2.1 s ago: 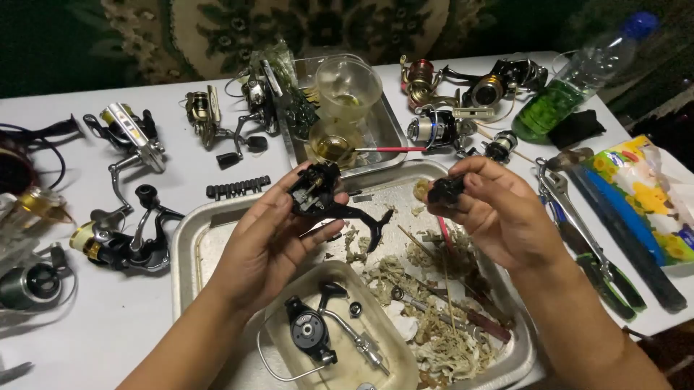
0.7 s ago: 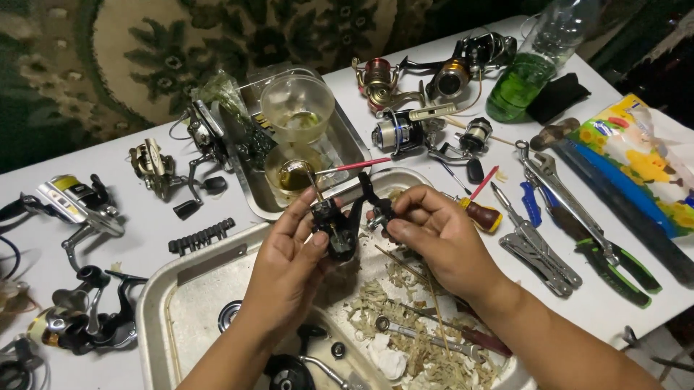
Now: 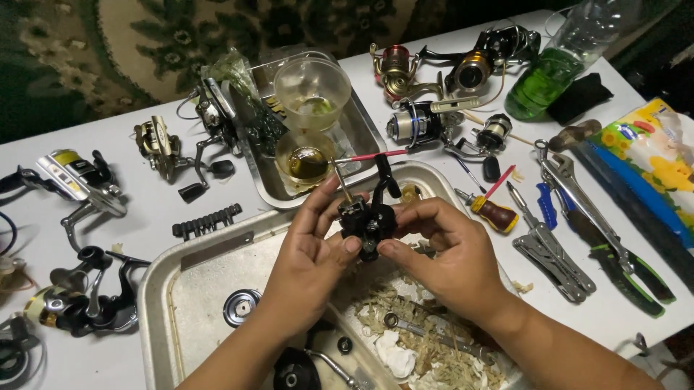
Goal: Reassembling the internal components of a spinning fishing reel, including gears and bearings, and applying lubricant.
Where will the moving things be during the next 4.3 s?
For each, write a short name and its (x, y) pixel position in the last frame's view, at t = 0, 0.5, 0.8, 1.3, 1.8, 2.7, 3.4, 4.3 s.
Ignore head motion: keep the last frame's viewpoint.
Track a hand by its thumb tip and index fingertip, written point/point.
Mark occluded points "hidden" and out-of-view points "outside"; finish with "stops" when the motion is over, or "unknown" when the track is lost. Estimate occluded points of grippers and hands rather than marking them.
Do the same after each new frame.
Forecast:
black reel body with shaft and foot: (361, 222) (361, 224) (360, 226) (358, 229) (358, 231) (358, 237) (366, 244) (373, 265)
black reel side cover with bearing: (380, 223) (378, 223) (374, 227) (371, 230) (369, 234) (366, 241) (370, 250) hidden
left hand: (357, 242)/(336, 177) (359, 248)/(331, 175) (361, 249)/(337, 178) (356, 245)/(355, 188) (356, 249)/(356, 188) (361, 261)/(355, 193) (375, 272)/(335, 176) (376, 288)/(344, 207)
right hand: (386, 247)/(399, 223) (381, 251)/(394, 227) (372, 255)/(389, 232) (366, 258)/(385, 235) (363, 264)/(379, 234) (380, 260)/(374, 241) (388, 260)/(382, 232) (395, 278)/(391, 252)

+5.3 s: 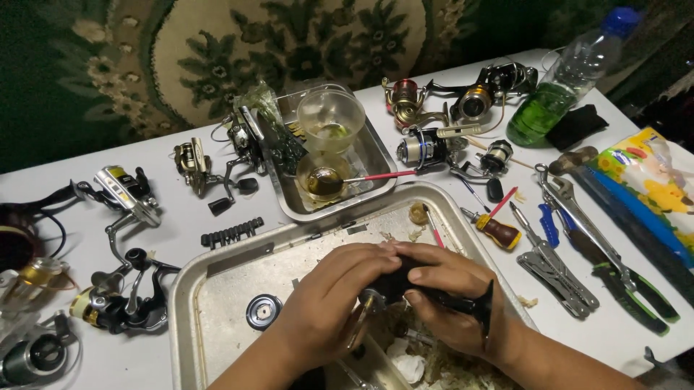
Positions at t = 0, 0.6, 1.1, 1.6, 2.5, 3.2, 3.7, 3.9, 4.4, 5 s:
black reel body with shaft and foot: (395, 284) (405, 303) (390, 251) (369, 243) (359, 237) (360, 237) (359, 236) (361, 236) (363, 238) (364, 242)
black reel side cover with bearing: hidden (411, 297) (398, 258) (379, 250) (369, 240) (370, 240) (370, 238) (371, 238) (373, 242) (379, 237)
left hand: (369, 290)/(394, 263) (383, 312)/(382, 306) (376, 266)/(383, 236) (363, 249)/(359, 223) (352, 245)/(355, 222) (357, 245)/(357, 229) (363, 247)/(358, 228) (363, 252)/(355, 223) (358, 248)/(357, 221) (356, 249)/(356, 224)
right hand: (413, 296)/(412, 278) (434, 314)/(417, 263) (411, 249)/(403, 217) (376, 287)/(378, 227) (373, 258)/(370, 223) (374, 263)/(378, 240) (375, 255)/(382, 242) (370, 261)/(382, 238) (375, 265)/(382, 237) (387, 260)/(394, 238)

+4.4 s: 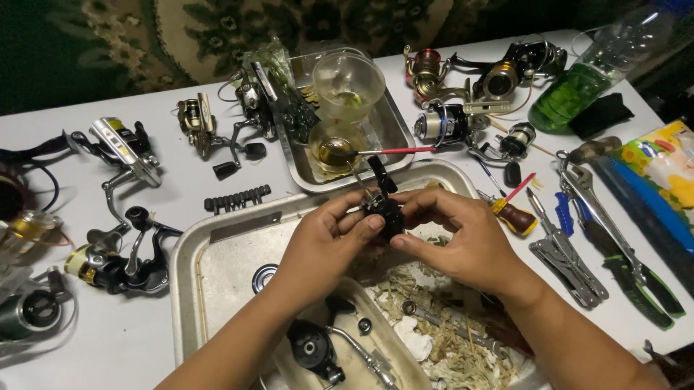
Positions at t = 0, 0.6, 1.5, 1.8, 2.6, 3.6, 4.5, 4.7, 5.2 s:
black reel body with shaft and foot: (384, 211) (384, 216) (387, 215) (387, 214) (384, 211) (393, 221) (388, 236) (392, 241) (399, 243)
black reel side cover with bearing: (395, 217) (398, 212) (399, 223) (397, 223) (393, 219) (400, 226) (401, 233) (403, 238) (407, 241)
left hand: (379, 222)/(376, 194) (377, 222)/(375, 198) (381, 225)/(383, 195) (378, 225)/(379, 194) (374, 220)/(375, 184) (397, 251)/(391, 194) (396, 256)/(395, 210) (403, 268)/(400, 215) (407, 269)/(404, 217)
right hand: (396, 241)/(405, 211) (406, 237)/(414, 214) (400, 239)/(408, 215) (396, 238)/(406, 214) (399, 229)/(399, 208) (411, 243)/(414, 193) (413, 251)/(413, 219) (416, 264)/(417, 227) (416, 272)/(421, 229)

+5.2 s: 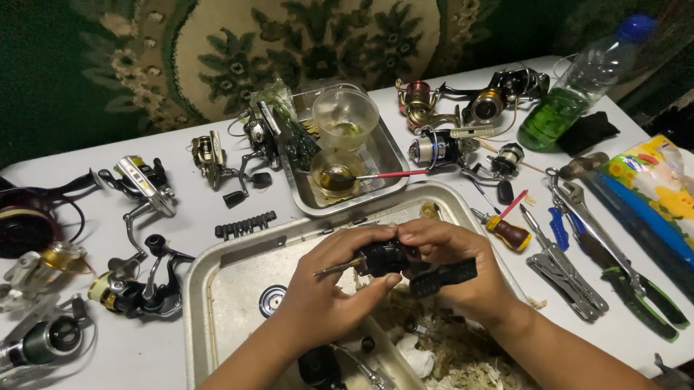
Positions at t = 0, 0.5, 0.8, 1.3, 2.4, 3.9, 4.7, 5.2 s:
black reel body with shaft and foot: (388, 259) (387, 268) (393, 261) (393, 267) (392, 247) (378, 229) stops
black reel side cover with bearing: (396, 257) (393, 263) (397, 257) (398, 265) (398, 250) (390, 232) (389, 235) (386, 235)
left hand: (396, 282)/(391, 235) (401, 290)/(390, 248) (401, 291)/(394, 235) (402, 294)/(393, 248) (397, 278)/(386, 238) (381, 247)/(384, 211) (375, 240)/(382, 208) (374, 242)/(378, 207)
right hand: (406, 285)/(408, 245) (411, 276)/(406, 257) (411, 271)/(408, 246) (409, 273)/(404, 252) (407, 253)/(394, 227) (386, 259)/(390, 216) (385, 254)/(392, 224) (382, 260)/(388, 227)

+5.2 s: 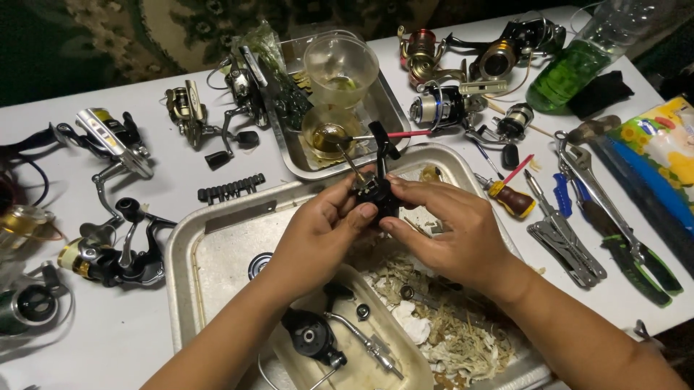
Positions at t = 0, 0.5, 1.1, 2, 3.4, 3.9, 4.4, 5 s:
black reel body with shaft and foot: (375, 195) (378, 193) (381, 210) (396, 215) (403, 239) (389, 215) (380, 204) (381, 198)
black reel side cover with bearing: (387, 202) (391, 196) (372, 208) (390, 215) hidden (381, 214) (409, 208) (404, 196)
left hand: (375, 209)/(379, 169) (379, 215)/(382, 156) (395, 249)/(375, 166) (393, 249)/(390, 180) (395, 270)/(406, 202) (394, 254)/(382, 186) (379, 228)/(383, 191) (366, 202)/(382, 175)
right hand: (382, 228)/(390, 192) (389, 226)/(402, 193) (413, 205)/(401, 195) (410, 216)/(403, 188) (419, 232)/(405, 208) (422, 203)/(411, 193) (397, 232)/(403, 185) (402, 222)/(417, 181)

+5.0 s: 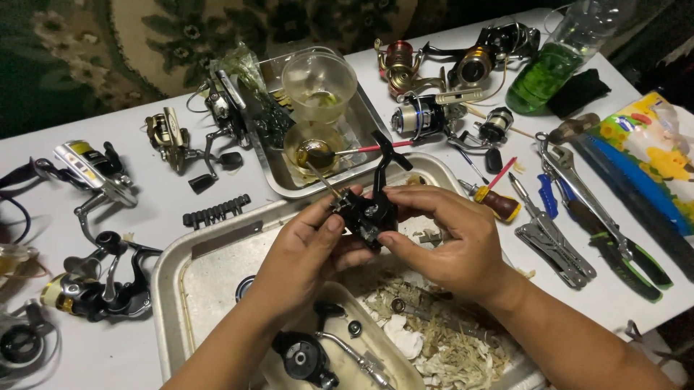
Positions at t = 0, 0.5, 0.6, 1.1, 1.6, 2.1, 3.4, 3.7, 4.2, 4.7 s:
black reel side cover with bearing: (381, 212) (381, 203) (380, 202) (383, 205) (373, 215) (374, 212) (368, 217) (366, 218) (366, 217) (380, 224)
left hand: (343, 221)/(361, 190) (345, 215)/(362, 193) (341, 212)/(359, 194) (341, 214)/(358, 196) (343, 212)/(358, 198) (339, 213)/(344, 193) (350, 218)/(366, 192) (348, 220)/(345, 187) (347, 220)/(354, 180) (380, 265)/(366, 222)
right hand: (381, 239)/(392, 197) (390, 229)/(396, 195) (391, 229)/(396, 197) (391, 226)/(398, 198) (375, 238)/(384, 211) (378, 234)/(384, 210) (365, 239)/(377, 211) (365, 243)/(377, 218) (364, 243)/(381, 222) (380, 248)/(390, 235)

